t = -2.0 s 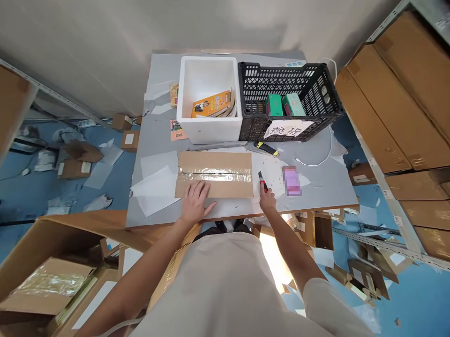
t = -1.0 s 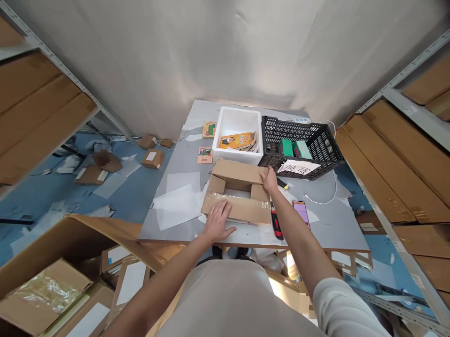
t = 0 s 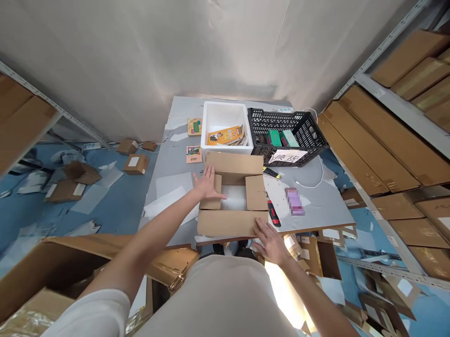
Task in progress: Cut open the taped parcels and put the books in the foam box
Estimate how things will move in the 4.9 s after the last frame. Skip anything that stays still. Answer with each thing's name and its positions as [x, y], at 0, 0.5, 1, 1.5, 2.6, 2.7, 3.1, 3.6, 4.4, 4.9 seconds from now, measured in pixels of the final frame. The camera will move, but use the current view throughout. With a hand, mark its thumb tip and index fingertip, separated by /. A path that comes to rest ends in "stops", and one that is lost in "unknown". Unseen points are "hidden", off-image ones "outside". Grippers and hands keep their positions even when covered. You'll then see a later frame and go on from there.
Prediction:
long taped cardboard box: [233, 196] [231, 198] [228, 199] [228, 196] [222, 187] [225, 188] stops
white illustrated book: hidden hidden hidden hidden hidden hidden [264, 142] [237, 163] [248, 182] [268, 175]
white foam wrapping sleeve: [234, 198] [234, 198] [234, 198] [234, 198] [211, 189] [205, 181] [277, 139] [266, 166] [174, 161] [170, 178]
left hand: [224, 194]/[214, 167] [210, 187]/[211, 160] [195, 189]/[208, 169] [203, 194]/[214, 168] [203, 195]/[214, 170] [204, 196]/[214, 170] [215, 178]/[201, 161] [229, 179]/[221, 171] [135, 182]/[142, 180] unknown
right hand: [256, 243]/[252, 230] [251, 244]/[251, 230] [254, 239]/[252, 231] [255, 232]/[253, 228] [226, 185]/[224, 188] [235, 177]/[231, 179] [295, 158]/[298, 148] [306, 186]/[285, 173] [267, 191]/[278, 165] [283, 194]/[288, 178]

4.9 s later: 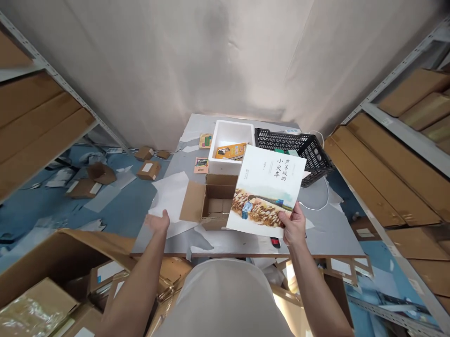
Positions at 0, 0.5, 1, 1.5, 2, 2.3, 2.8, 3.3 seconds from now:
white illustrated book: [266, 191] [251, 188] [258, 203] [249, 183] [258, 187] [244, 188] [249, 192] [246, 200]
white foam wrapping sleeve: [178, 185] [174, 197] stops
right hand: [278, 212]/[285, 196] [286, 188]/[285, 177] [286, 165]/[278, 154] [291, 152]/[287, 154] [310, 150]/[290, 148] [290, 153]/[281, 144] [286, 162]/[281, 163] [286, 176]/[280, 169]

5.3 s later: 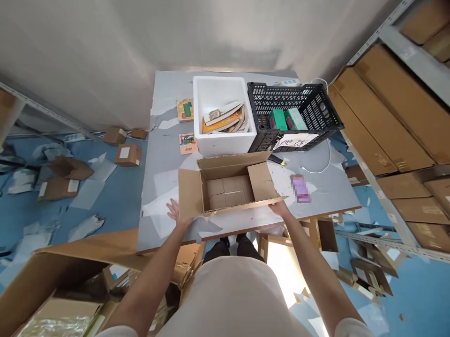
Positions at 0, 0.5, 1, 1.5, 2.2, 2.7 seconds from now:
long taped cardboard box: [229, 188] [230, 187] [297, 198] outside [269, 257] [269, 257]
white foam wrapping sleeve: hidden hidden [237, 222] [370, 263] [365, 273] [365, 273]
right hand: [268, 203]/[264, 190] [260, 205]/[261, 198] [322, 254]/[334, 236] outside unknown

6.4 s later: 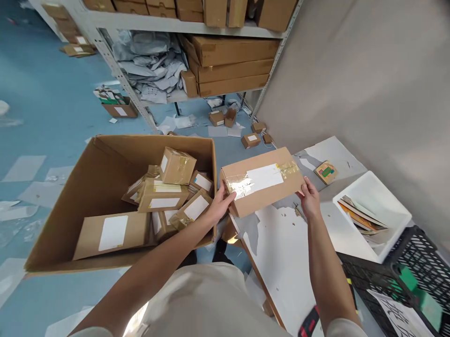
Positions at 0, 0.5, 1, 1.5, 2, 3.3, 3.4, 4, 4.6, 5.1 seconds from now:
large taped parcel with white label: [262, 182] [259, 188] [260, 191] stops
small taped parcel with white label: [112, 234] [112, 234] [112, 234] [111, 232] [103, 240] [285, 241] [287, 231] [283, 225] stops
left hand: [236, 193]/[226, 177] [240, 200]/[227, 189] [217, 208]/[216, 200] [93, 235]/[75, 236] [77, 239]/[64, 246] [270, 258]/[261, 238] [274, 246]/[265, 230] [252, 235]/[250, 226] [150, 150]/[154, 157] unknown

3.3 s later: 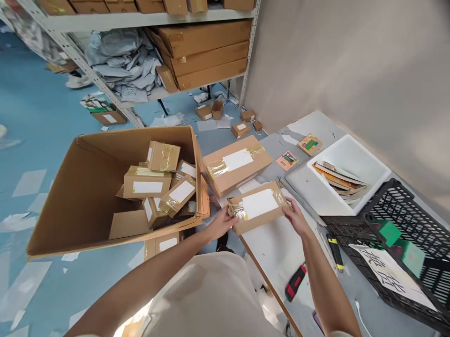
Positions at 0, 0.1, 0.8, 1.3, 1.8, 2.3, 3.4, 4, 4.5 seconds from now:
small taped parcel with white label: [258, 206] [261, 198] [260, 194] stops
small taped parcel with several labels: [163, 156] [163, 156] [163, 156] [162, 158] [158, 158] [152, 168] [275, 251] [282, 239] [284, 240]
left hand: [239, 219]/[236, 206] [246, 211]/[242, 200] [227, 205]/[228, 200] [130, 144]/[137, 151] unknown
right hand: [282, 206]/[280, 199] [283, 196]/[282, 191] [275, 184]/[290, 175] [152, 153]/[166, 151] [154, 148]/[170, 149] [151, 165]/[169, 156] [299, 293]/[318, 287] [294, 280]/[315, 273] [297, 276]/[301, 267]

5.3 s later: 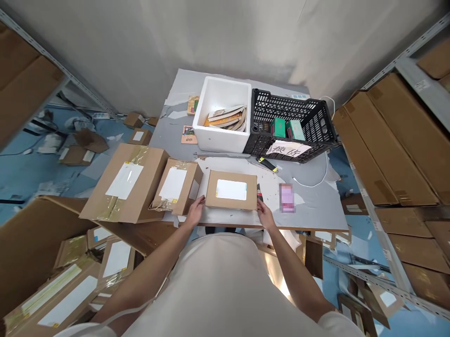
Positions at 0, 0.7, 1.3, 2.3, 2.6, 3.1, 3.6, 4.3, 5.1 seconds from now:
red and black utility knife: [259, 194] [259, 194] [259, 194] [259, 194] [259, 194] [259, 194] [260, 198] [231, 183] [272, 188]
left hand: [206, 202]/[207, 196] [212, 188]/[210, 195] [213, 207]/[212, 199] [205, 203]/[205, 195] [214, 205]/[213, 203] [211, 186]/[208, 195] [215, 192]/[207, 183] [223, 202]/[225, 192] [223, 201]/[224, 193]

